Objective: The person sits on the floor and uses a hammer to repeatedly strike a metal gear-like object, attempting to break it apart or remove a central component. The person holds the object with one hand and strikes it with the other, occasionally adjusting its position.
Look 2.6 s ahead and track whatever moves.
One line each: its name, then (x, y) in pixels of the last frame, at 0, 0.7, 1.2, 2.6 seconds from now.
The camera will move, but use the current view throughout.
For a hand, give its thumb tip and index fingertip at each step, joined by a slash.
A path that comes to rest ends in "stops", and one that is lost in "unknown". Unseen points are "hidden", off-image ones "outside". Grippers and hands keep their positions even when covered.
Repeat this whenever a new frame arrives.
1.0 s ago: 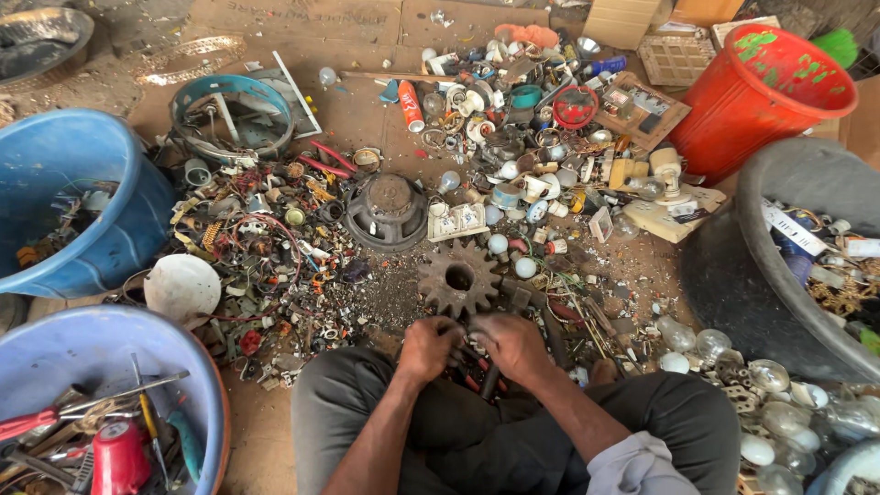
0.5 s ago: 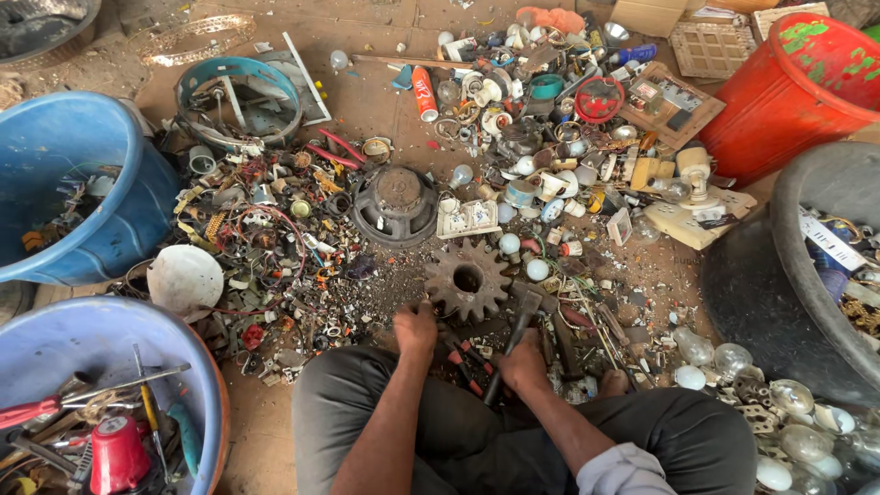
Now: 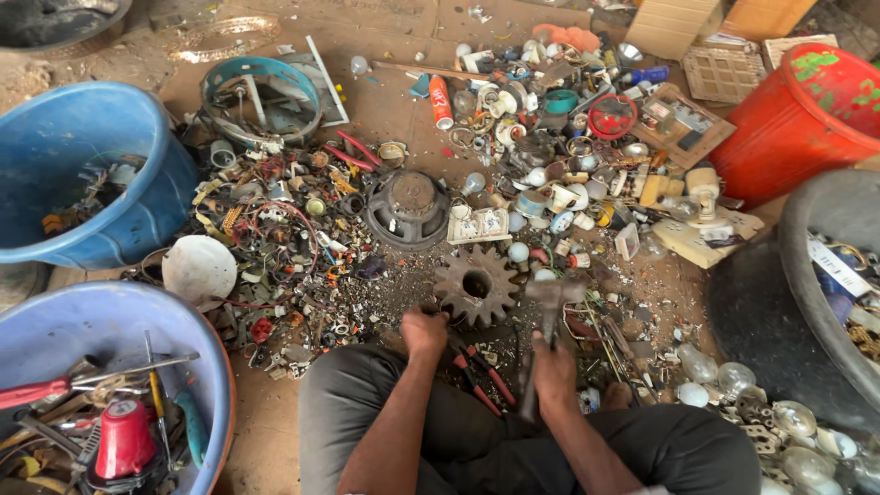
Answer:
metal hammer with dark handle: (546, 330) (510, 311) (520, 307) (494, 361)
left hand: (447, 310)/(435, 310) (443, 312)/(433, 310) (439, 315)/(434, 310) (482, 356)/(480, 348)
right hand: (535, 336)/(530, 343) (505, 342)/(522, 310) (514, 346)/(523, 319) (510, 348)/(512, 340)

